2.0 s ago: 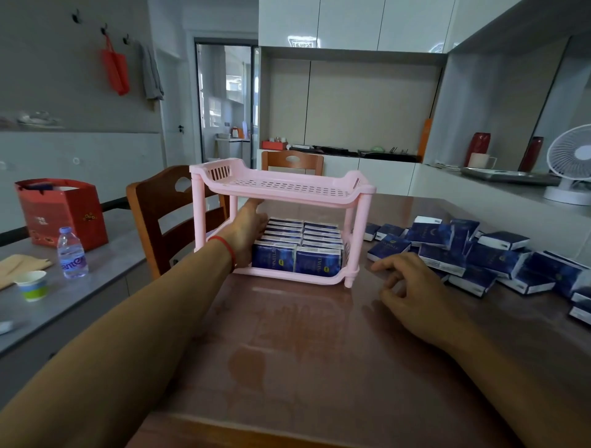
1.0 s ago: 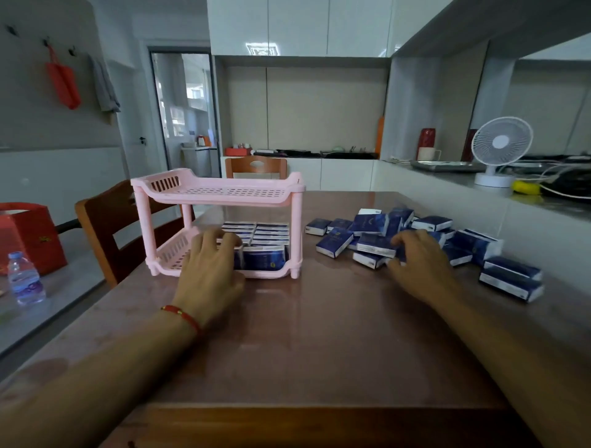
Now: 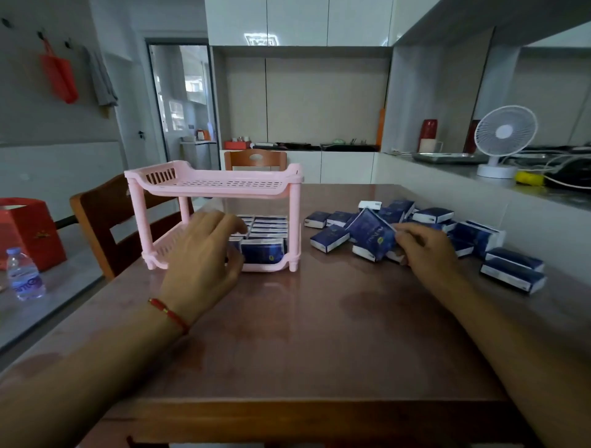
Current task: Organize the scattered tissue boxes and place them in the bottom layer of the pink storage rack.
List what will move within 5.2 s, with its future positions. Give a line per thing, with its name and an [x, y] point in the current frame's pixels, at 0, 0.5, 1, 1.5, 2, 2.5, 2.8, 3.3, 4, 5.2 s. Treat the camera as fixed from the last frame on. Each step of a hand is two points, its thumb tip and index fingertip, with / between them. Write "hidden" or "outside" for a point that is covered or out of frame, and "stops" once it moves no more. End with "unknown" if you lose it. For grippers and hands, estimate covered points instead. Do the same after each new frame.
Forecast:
blue tissue pack: [371, 233] [345, 276] [333, 270] [333, 263] [325, 263] [203, 239] [190, 218] [176, 205] [198, 219] [200, 220]
blue tissue pack: [397, 254] [397, 254] [397, 257] [349, 274] [328, 284] [202, 263] [185, 239] [172, 221] [194, 234] [195, 233]
left hand: [233, 251]/[241, 233] [349, 270]/[349, 256] [331, 280]/[333, 249] [349, 286]/[345, 251] [320, 291]/[327, 257] [189, 272]/[202, 227] [145, 233]/[133, 215] [163, 245]/[141, 224] [166, 251]/[144, 228] [165, 254]/[145, 229]
right hand: [400, 230]/[388, 226] [406, 250]/[404, 239] [382, 264]/[401, 242] [327, 300]/[342, 243] [341, 287]/[339, 259] [211, 263]/[217, 237] [199, 236]/[208, 231] [178, 215]/[193, 218] [199, 235]/[215, 225] [191, 222]/[206, 208]

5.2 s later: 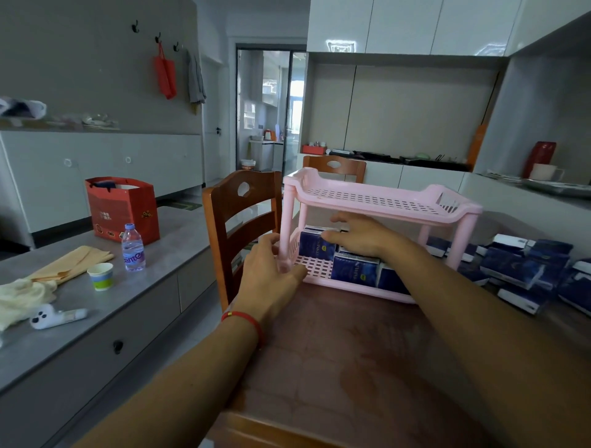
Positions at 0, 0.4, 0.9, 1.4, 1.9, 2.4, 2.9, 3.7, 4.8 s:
blue tissue pack: [472, 274] [480, 284] [492, 298] [507, 316] [484, 319] [481, 311] [481, 310] [457, 303] [312, 219]
blue tissue pack: [511, 268] [511, 268] [511, 268] [511, 268] [491, 269] [507, 267] [503, 334] [449, 328] [308, 238]
left hand: [306, 266]/[285, 235] [320, 266]/[316, 244] [515, 332]/[529, 314] [479, 321]/[470, 304] [477, 317]/[470, 290] [483, 312]/[475, 288] [472, 293]/[480, 287] [448, 334]/[448, 288] [299, 260]/[285, 228]
right hand: [321, 233]/[330, 219] [443, 300]/[440, 302] [475, 295]/[463, 280] [488, 335]/[475, 286] [506, 275]/[509, 249] [524, 255]/[513, 267] [516, 338]/[503, 312] [472, 337]/[459, 302] [309, 234]/[323, 211]

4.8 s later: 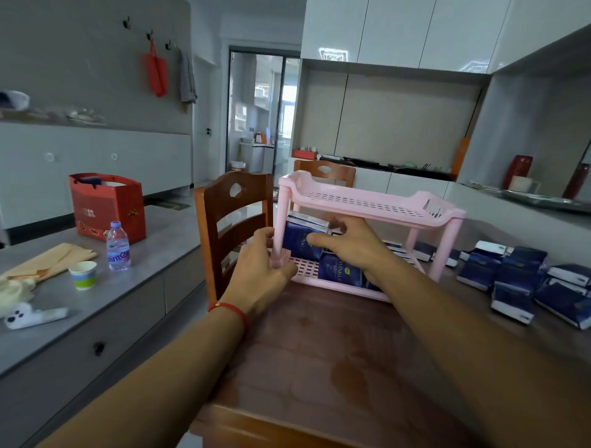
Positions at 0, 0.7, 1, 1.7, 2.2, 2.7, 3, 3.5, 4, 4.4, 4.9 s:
blue tissue pack: [307, 221] [308, 228] [309, 231] hidden hidden [315, 240] stops
blue tissue pack: [303, 240] [303, 245] [305, 250] [302, 254] [308, 255] stops
left hand: [293, 262]/[280, 229] [295, 265]/[281, 231] [295, 265]/[282, 233] [297, 267]/[281, 234] [296, 267]/[282, 233] [297, 266]/[281, 233] [297, 265]/[281, 234] [290, 263]/[271, 231] [375, 292]/[383, 264] [379, 278]/[376, 258] [458, 326]/[468, 312]
right hand: [304, 236]/[318, 214] [307, 245]/[319, 230] [309, 249]/[319, 231] [305, 257]/[301, 231] [299, 257]/[296, 225] [345, 268]/[344, 236] [351, 273]/[345, 253] [384, 279]/[371, 259] [587, 359]/[568, 345] [575, 361]/[561, 347] outside

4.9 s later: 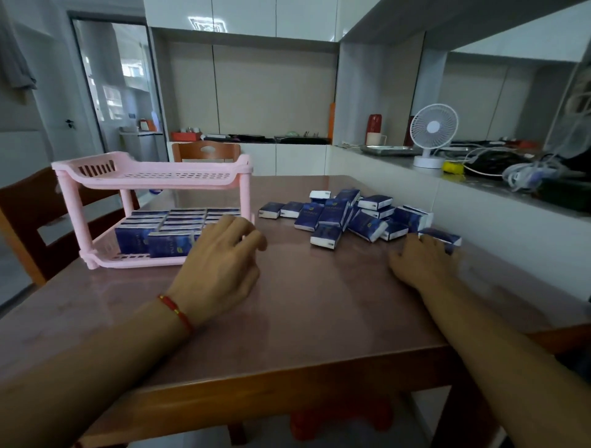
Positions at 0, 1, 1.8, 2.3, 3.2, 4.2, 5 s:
blue tissue pack: [440, 236] [368, 258] [326, 252] [184, 249] [129, 217] hidden hidden
blue tissue pack: [427, 245] [422, 239] [328, 271] [173, 276] [122, 238] [139, 241] [141, 245]
left hand: [250, 264]/[257, 250] [368, 265]/[360, 237] [324, 278]/[327, 236] [161, 272]/[170, 225] [96, 254]/[67, 230] [140, 240]/[142, 231] [140, 249]/[144, 228]
right hand: [398, 254]/[411, 244] [421, 242]/[434, 227] [335, 283]/[333, 238] [194, 277]/[198, 256] [131, 234]/[139, 221] [175, 244]/[170, 230] [209, 246]/[199, 249]

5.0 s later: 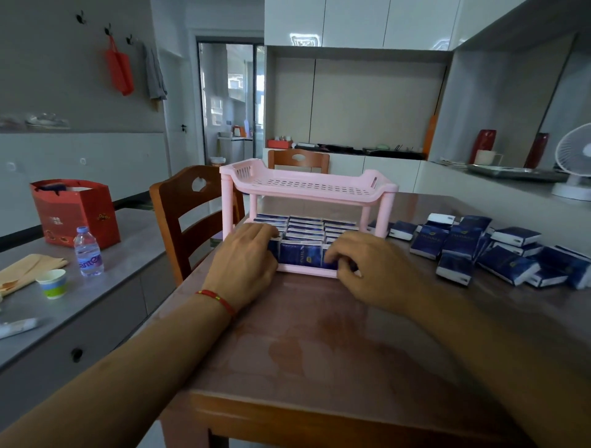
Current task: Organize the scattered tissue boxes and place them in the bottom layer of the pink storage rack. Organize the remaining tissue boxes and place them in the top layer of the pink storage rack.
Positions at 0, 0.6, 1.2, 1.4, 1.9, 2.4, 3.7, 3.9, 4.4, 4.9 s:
blue tissue pack: [272, 248] [265, 248] [258, 248] stops
blue tissue pack: [454, 268] [454, 268] [454, 268] [454, 268] [452, 268] [445, 275] [447, 258] [434, 204] [352, 166] [351, 172]
blue tissue pack: hidden hidden hidden hidden hidden hidden [425, 243] [414, 186] [359, 146] [357, 150]
left hand: [273, 253]/[278, 233] [290, 249]/[304, 233] [329, 253]/[333, 238] [327, 255]/[332, 234] [390, 287]/[408, 277] [438, 264]/[445, 264] [453, 263]/[434, 233] [432, 211]/[425, 166] [349, 177]/[351, 153] [347, 180]/[353, 157]
right hand: [343, 262]/[332, 263] [392, 287]/[379, 289] [393, 287]/[384, 286] [393, 286]/[385, 286] [439, 269]/[445, 257] [457, 268]/[451, 265] [470, 244]/[456, 221] [455, 243]/[434, 233] [418, 259]/[409, 244] [417, 258]/[408, 246]

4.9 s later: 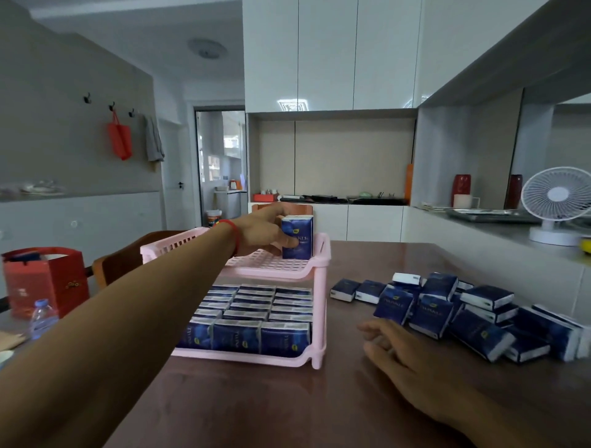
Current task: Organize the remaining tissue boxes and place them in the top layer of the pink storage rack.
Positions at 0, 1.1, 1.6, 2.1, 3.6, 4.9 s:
blue tissue pack: [481, 334] hidden [465, 326] [392, 345] [389, 340] [295, 223]
blue tissue pack: [431, 316] [431, 316] [431, 316] [429, 314] [396, 377] [291, 247]
left hand: [291, 248]/[299, 222] [307, 236]/[318, 213] [409, 380]/[413, 340] [391, 365]/[380, 341] [396, 384]/[385, 341] [283, 256]/[289, 226]
right hand: [364, 340]/[355, 324] [443, 322]/[448, 305] [463, 328]/[459, 310] [430, 331]/[427, 316] [404, 364]/[391, 332] [407, 340]/[390, 344]

